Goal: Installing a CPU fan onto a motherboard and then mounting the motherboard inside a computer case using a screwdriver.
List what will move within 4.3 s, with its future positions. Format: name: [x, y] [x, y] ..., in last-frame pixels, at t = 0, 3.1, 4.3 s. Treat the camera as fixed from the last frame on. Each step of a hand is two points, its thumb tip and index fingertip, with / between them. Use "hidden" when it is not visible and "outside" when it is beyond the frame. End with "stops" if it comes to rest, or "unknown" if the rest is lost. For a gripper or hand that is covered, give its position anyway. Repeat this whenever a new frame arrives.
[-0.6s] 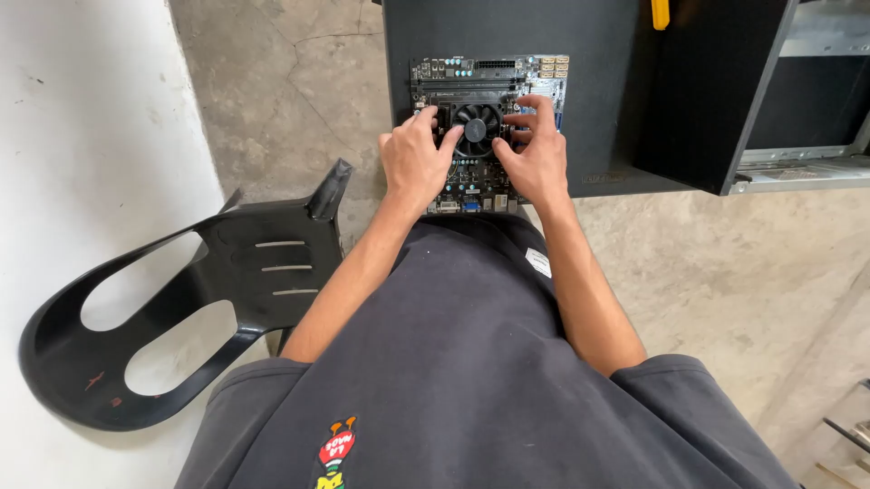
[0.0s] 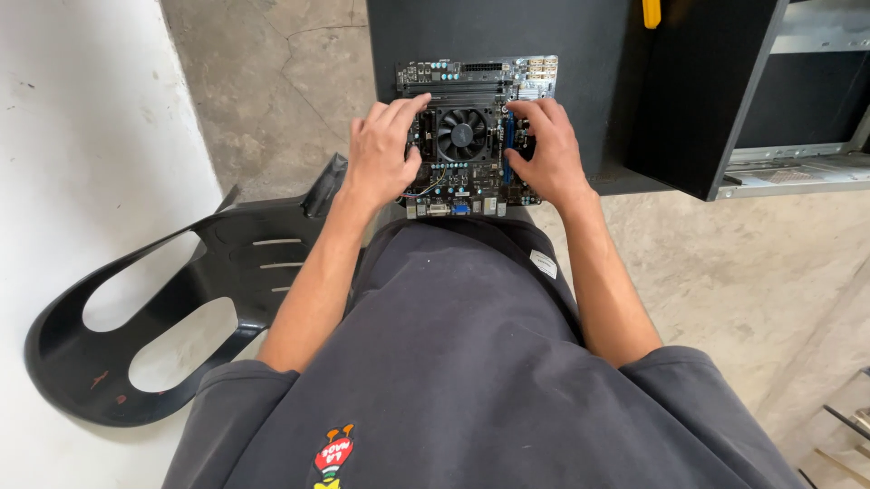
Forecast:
yellow-handled screwdriver: [651, 12] [614, 58] [452, 222]
right hand: [511, 151]/[507, 105] [600, 84]/[617, 67] [468, 224]/[456, 202]

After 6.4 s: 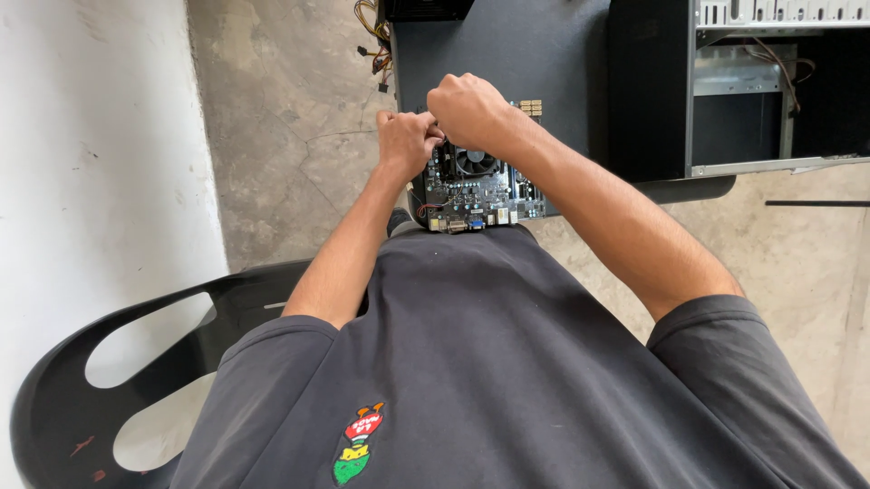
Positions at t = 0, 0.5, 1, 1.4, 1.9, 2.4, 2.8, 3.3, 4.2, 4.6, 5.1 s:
left hand: [434, 135]/[437, 138] [432, 137]/[440, 132] [438, 135]/[447, 129] [459, 137]/[455, 135] [442, 178]/[443, 119] [450, 179]/[445, 125] [460, 181]/[444, 134] [448, 178]/[448, 128] [463, 183]/[450, 125] [464, 180]/[451, 133] [464, 181]/[446, 139]
right hand: [455, 119]/[457, 126] [453, 115]/[459, 122] [451, 122]/[456, 109] [448, 133]/[465, 122] [449, 125]/[473, 124] [453, 130]/[467, 120] [460, 126]/[468, 126] [453, 131]/[471, 124] [482, 127]/[473, 121] [481, 125]/[472, 121] [460, 116]/[460, 117]

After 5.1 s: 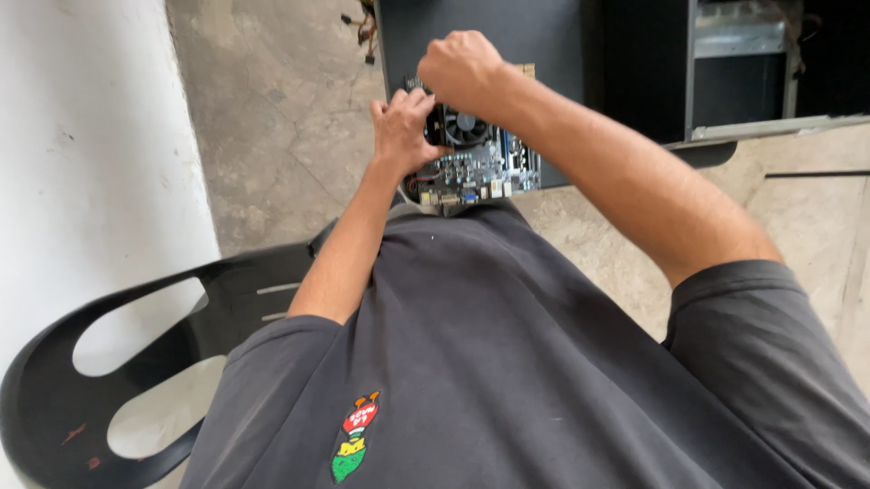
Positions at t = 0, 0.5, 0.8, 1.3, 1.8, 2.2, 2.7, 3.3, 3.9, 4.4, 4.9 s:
left hand: [454, 154]/[434, 109] [446, 165]/[429, 126] [444, 164]/[429, 120] [445, 153]/[431, 110] [451, 150]/[428, 99] [457, 149]/[413, 74] [454, 153]/[424, 91] [455, 153]/[416, 76] stops
right hand: [447, 83]/[447, 84] [426, 91]/[428, 99] [426, 86]/[426, 101] [419, 89]/[421, 100] [425, 83]/[428, 88] [446, 86]/[431, 82] [448, 96]/[438, 99] [455, 99]/[436, 83] [440, 106]/[433, 74] [447, 98]/[441, 95] [451, 93]/[437, 88]

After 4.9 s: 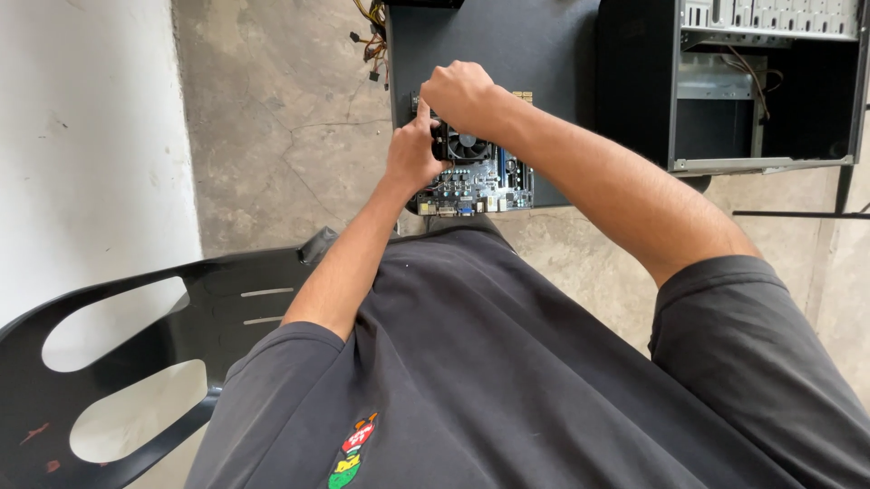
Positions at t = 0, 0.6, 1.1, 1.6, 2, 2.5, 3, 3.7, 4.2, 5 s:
yellow-handled screwdriver: hidden hidden hidden hidden hidden hidden hidden hidden [538, 112] [594, 188]
left hand: [452, 165]/[421, 94] [451, 166]/[423, 94] [454, 167]/[425, 104] [450, 165]/[429, 105] [454, 167]/[429, 105] [456, 172]/[430, 115] [457, 170]/[424, 99] [455, 167]/[433, 109] [437, 160]/[423, 84] outside
right hand: [457, 112]/[444, 107] [449, 134]/[442, 98] [441, 103]/[447, 114] [450, 116]/[433, 97] [441, 113]/[438, 111] [447, 129]/[442, 109] [448, 111]/[441, 113] [445, 113]/[443, 117] [540, 125]/[541, 110] [599, 195]/[593, 192]

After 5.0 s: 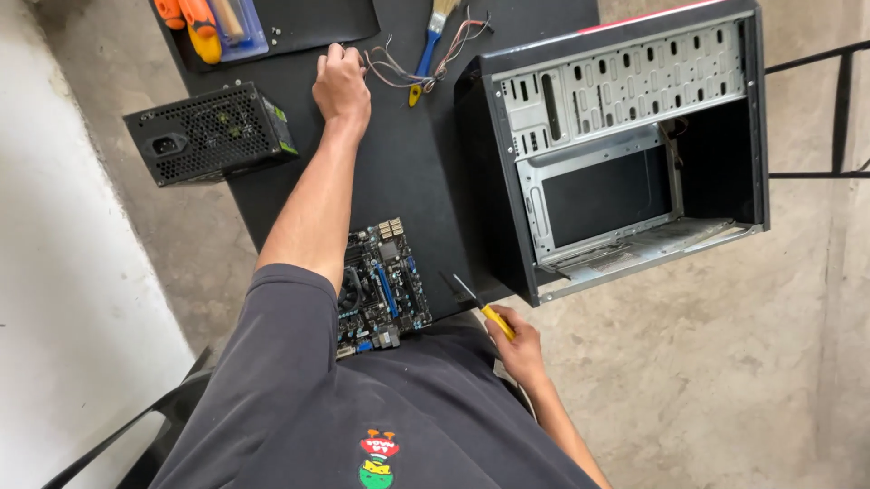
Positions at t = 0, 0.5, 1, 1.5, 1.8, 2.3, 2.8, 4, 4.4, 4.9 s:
yellow-handled screwdriver: [487, 311] [428, 323] [282, 423] [282, 436] [293, 436] [301, 444] [319, 367] hidden hidden hidden
small screw: hidden [348, 293] [216, 418] [216, 430] [231, 427] [254, 418] [298, 348] hidden hidden hidden
left hand: [361, 70]/[358, 69] [349, 282]/[331, 268] [229, 405]/[174, 413] [225, 413]/[176, 425] [239, 410]/[195, 424] [258, 399]/[221, 416] [302, 338]/[272, 338] [311, 323]/[305, 315] [320, 324]/[306, 311] [353, 330]/[306, 285]
right hand: [490, 323]/[489, 313] [440, 334]/[429, 322] [304, 426]/[286, 424] [303, 439]/[284, 436] [313, 440]/[295, 436] [320, 446]/[302, 444] [317, 372]/[319, 360] [315, 334]/[319, 329] [314, 336]/[318, 333] [328, 324]/[312, 309]

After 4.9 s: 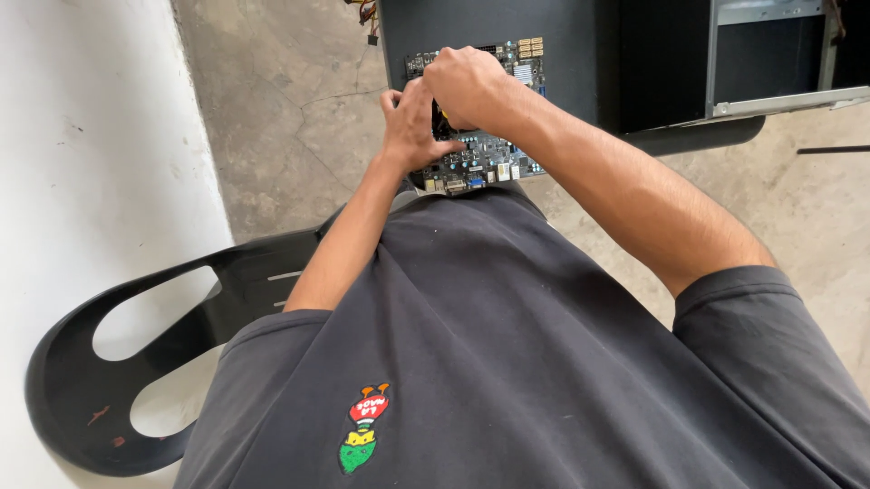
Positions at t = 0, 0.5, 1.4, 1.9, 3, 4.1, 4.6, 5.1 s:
left hand: [468, 146]/[439, 73] [462, 128]/[443, 97] [460, 134]/[441, 88] [460, 134]/[445, 93] [442, 139]/[428, 84] [447, 126]/[436, 123] [452, 130]/[443, 127] [461, 127]/[451, 117]
right hand: [463, 108]/[446, 93] [450, 98]/[450, 101] [450, 126]/[448, 100] [451, 133]/[453, 107] [441, 127]/[438, 94] [438, 99]/[440, 93] [466, 99]/[473, 107] [444, 113]/[459, 110]

